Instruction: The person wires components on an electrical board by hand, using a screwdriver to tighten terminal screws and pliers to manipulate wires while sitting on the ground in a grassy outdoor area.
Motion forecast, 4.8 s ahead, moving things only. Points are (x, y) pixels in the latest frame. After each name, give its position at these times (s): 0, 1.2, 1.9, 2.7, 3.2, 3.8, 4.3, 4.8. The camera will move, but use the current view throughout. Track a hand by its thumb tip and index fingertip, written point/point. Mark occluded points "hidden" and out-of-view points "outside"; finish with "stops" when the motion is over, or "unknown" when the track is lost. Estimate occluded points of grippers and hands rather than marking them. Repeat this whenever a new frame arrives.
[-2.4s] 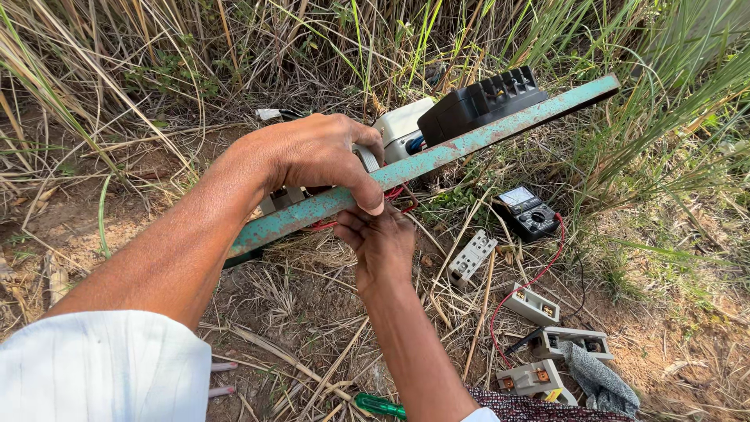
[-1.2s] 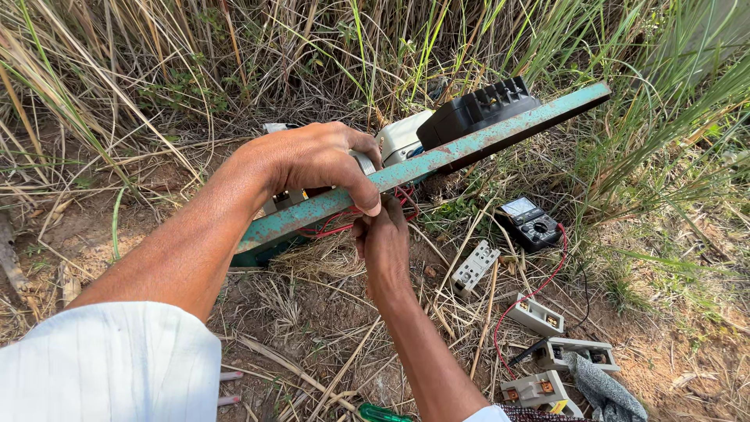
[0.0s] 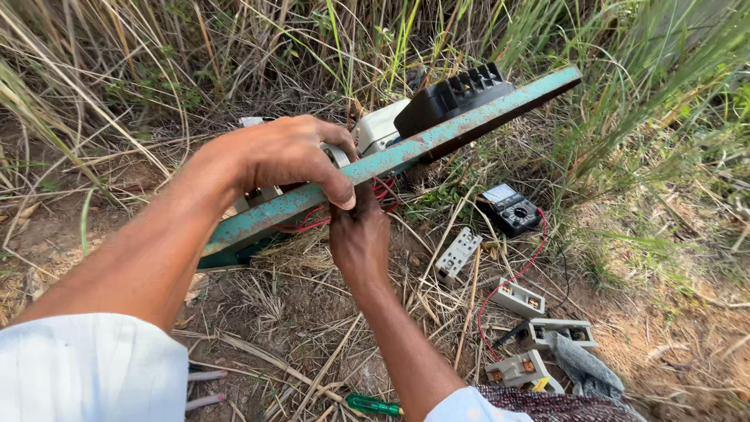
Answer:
teal electrical panel board: (389, 161) (380, 285) (369, 289) (336, 278) (341, 294) stops
white ceramic fuse holder: (337, 156) (346, 305) (337, 307) (311, 337) (311, 346) (334, 350) (322, 355) (320, 356)
left hand: (337, 204)/(353, 163) (366, 408)/(376, 326) (357, 407)/(369, 324) (323, 417)/(338, 353) outside/(344, 353) (317, 387)/(308, 316) (324, 405)/(302, 320) (322, 409)/(305, 323)
right hand: (330, 203)/(345, 185) (547, 329)/(540, 329) (499, 346)/(493, 338) (529, 313)/(544, 323) (559, 298)/(573, 309) (473, 317)/(466, 322) (336, 360)/(336, 358) (321, 361)/(317, 359)

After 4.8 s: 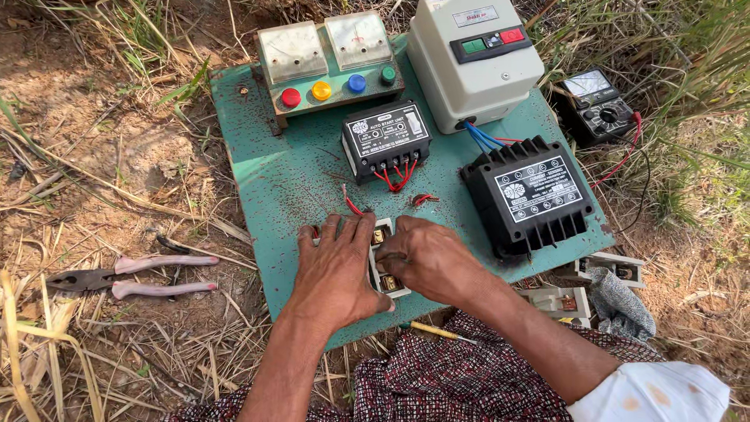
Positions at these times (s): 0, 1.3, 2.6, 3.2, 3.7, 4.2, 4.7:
white ceramic fuse holder: (384, 258) (383, 262) (385, 268) (386, 293) stops
green-handled screwdriver: (420, 326) (420, 326) (406, 331) (442, 231) (417, 230) (401, 215) (397, 222)
left hand: (386, 312)/(369, 217) (387, 320)/(370, 215) (382, 315)/(369, 215) (392, 279)/(419, 216) (414, 257)/(430, 221) (403, 256)/(401, 255) (394, 260)/(398, 257)
right hand: (388, 266)/(382, 260) (385, 259)/(388, 255) (430, 326)/(429, 327) (439, 260)/(447, 273) (452, 223)/(437, 216) (389, 195)/(422, 180) (367, 211)/(414, 194)

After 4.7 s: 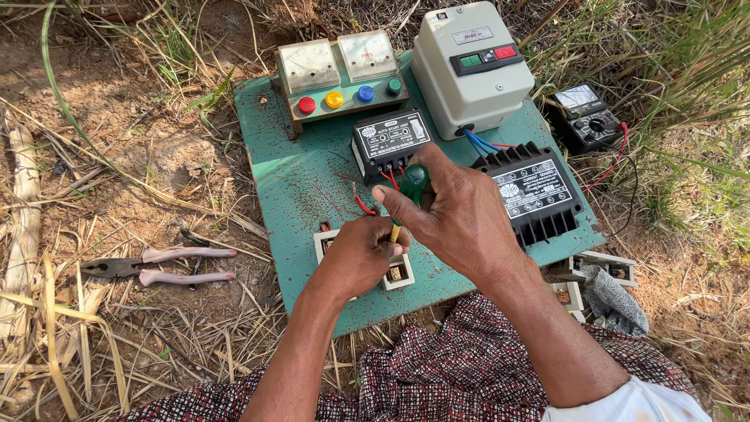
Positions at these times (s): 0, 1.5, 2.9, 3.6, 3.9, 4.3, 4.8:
white ceramic fuse holder: (396, 264) (396, 264) (396, 264) (390, 250) stops
green-handled screwdriver: (403, 211) (407, 223) (397, 226) (403, 231) (408, 231) (407, 238) (416, 237)
left hand: (400, 249)/(404, 247) (401, 255)/(410, 250) (374, 258)/(387, 251) (385, 287)/(373, 206) (391, 293)/(371, 210) (391, 295)/(371, 211) (385, 295)/(372, 212)
right hand: (378, 198)/(419, 183) (392, 238)/(415, 211) (373, 240)/(422, 224) (394, 244)/(424, 223) (396, 235)/(408, 206) (401, 251)/(418, 221) (403, 241)/(420, 221)

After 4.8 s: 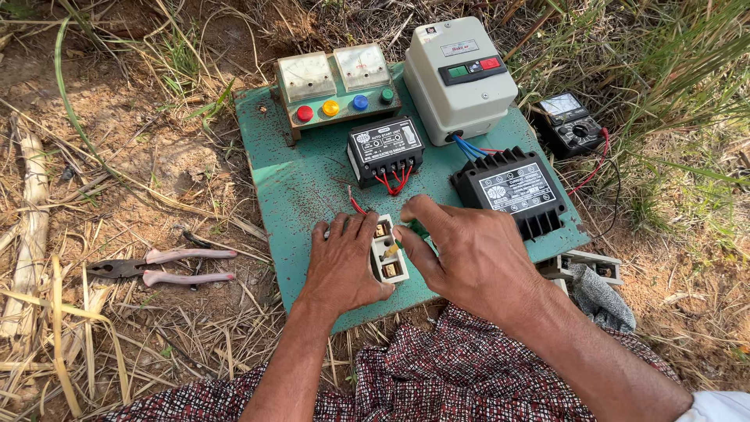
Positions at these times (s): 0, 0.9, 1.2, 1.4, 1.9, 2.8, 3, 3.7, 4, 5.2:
green-handled screwdriver: (411, 233) (406, 248) (403, 245) (400, 237) (385, 239) (390, 232) (391, 229) (385, 243) hidden hidden
left hand: (384, 297)/(371, 217) (384, 296)/(368, 215) (395, 271)/(401, 231) (382, 265)/(388, 254) (378, 264)/(395, 262) (402, 250)/(411, 238) (407, 249)/(407, 245) (427, 244)/(414, 244) (425, 227)/(430, 248) (438, 249)/(424, 212)
right hand: (399, 239)/(415, 220) (384, 253)/(427, 246) (384, 256)/(414, 239) (381, 252)/(423, 235) (375, 239)/(407, 234) (374, 245)/(412, 228) (384, 249)/(411, 224) (374, 249)/(411, 231) (404, 223)/(434, 231) (400, 228)/(416, 216)

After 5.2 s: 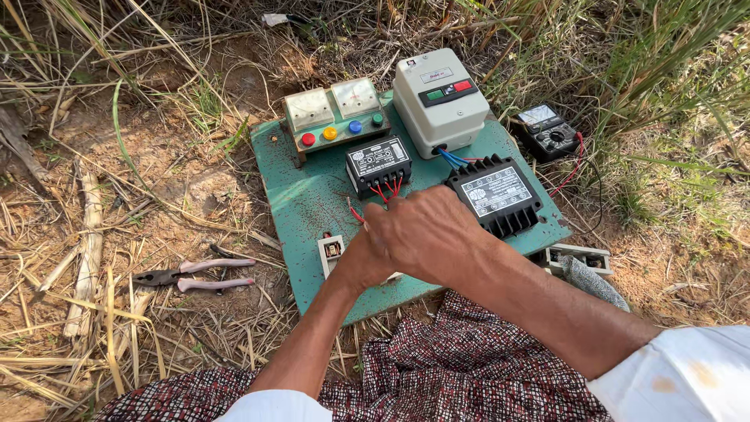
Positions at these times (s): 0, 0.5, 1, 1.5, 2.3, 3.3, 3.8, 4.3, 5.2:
white ceramic fuse holder: (390, 274) (390, 274) (390, 274) (390, 274) (379, 255) stops
green-handled screwdriver: hidden hidden hidden (377, 231) hidden (391, 237) (383, 243) (396, 242) (400, 219)
left hand: (421, 253)/(407, 220) (418, 250)/(402, 246) (413, 238)/(402, 229) (411, 242)/(405, 246) (376, 300)/(368, 221) (387, 289)/(367, 222) (389, 288)/(368, 221) (393, 286)/(367, 221) (389, 291)/(383, 235)
right hand: (377, 232)/(390, 220) (369, 239)/(395, 227) (367, 238)/(395, 222) (359, 244)/(401, 231) (388, 238)/(403, 232) (378, 235)/(407, 225) (362, 249)/(400, 238) (384, 246)/(409, 232) (400, 211)/(432, 199)

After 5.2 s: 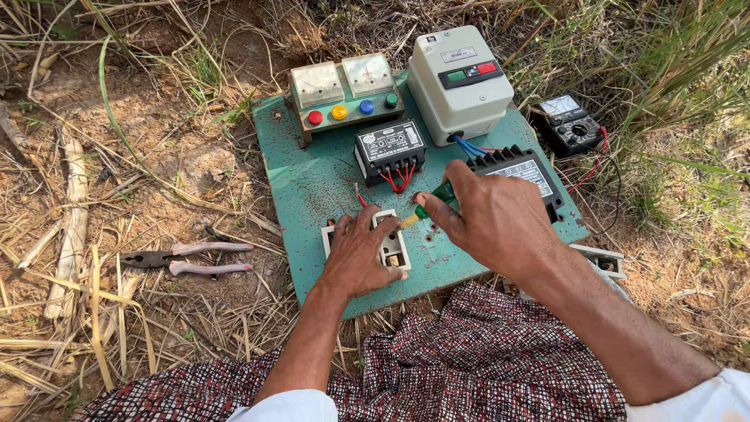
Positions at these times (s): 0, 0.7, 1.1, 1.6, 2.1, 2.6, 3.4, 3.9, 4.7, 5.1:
green-handled screwdriver: (423, 211) (417, 203) (406, 214) (402, 216) (398, 219) (415, 215) (474, 285) (463, 239) (470, 252) (472, 253)
left hand: (402, 284)/(397, 225) (403, 285)/(393, 223) (402, 286)/(391, 216) (401, 280)/(380, 206) (400, 280)/(386, 213) (398, 284)/(385, 208) (404, 287)/(384, 206) (416, 287)/(380, 211) (376, 236)/(393, 212) (382, 237)/(388, 210)
right hand: (425, 202)/(458, 191) (407, 198)/(448, 193) (397, 222)/(410, 194) (388, 239)/(393, 213) (391, 227)/(408, 208) (410, 208)/(427, 191) (499, 264)/(499, 273) (493, 216)/(498, 226) (500, 238)/(506, 240) (508, 235)/(516, 240)

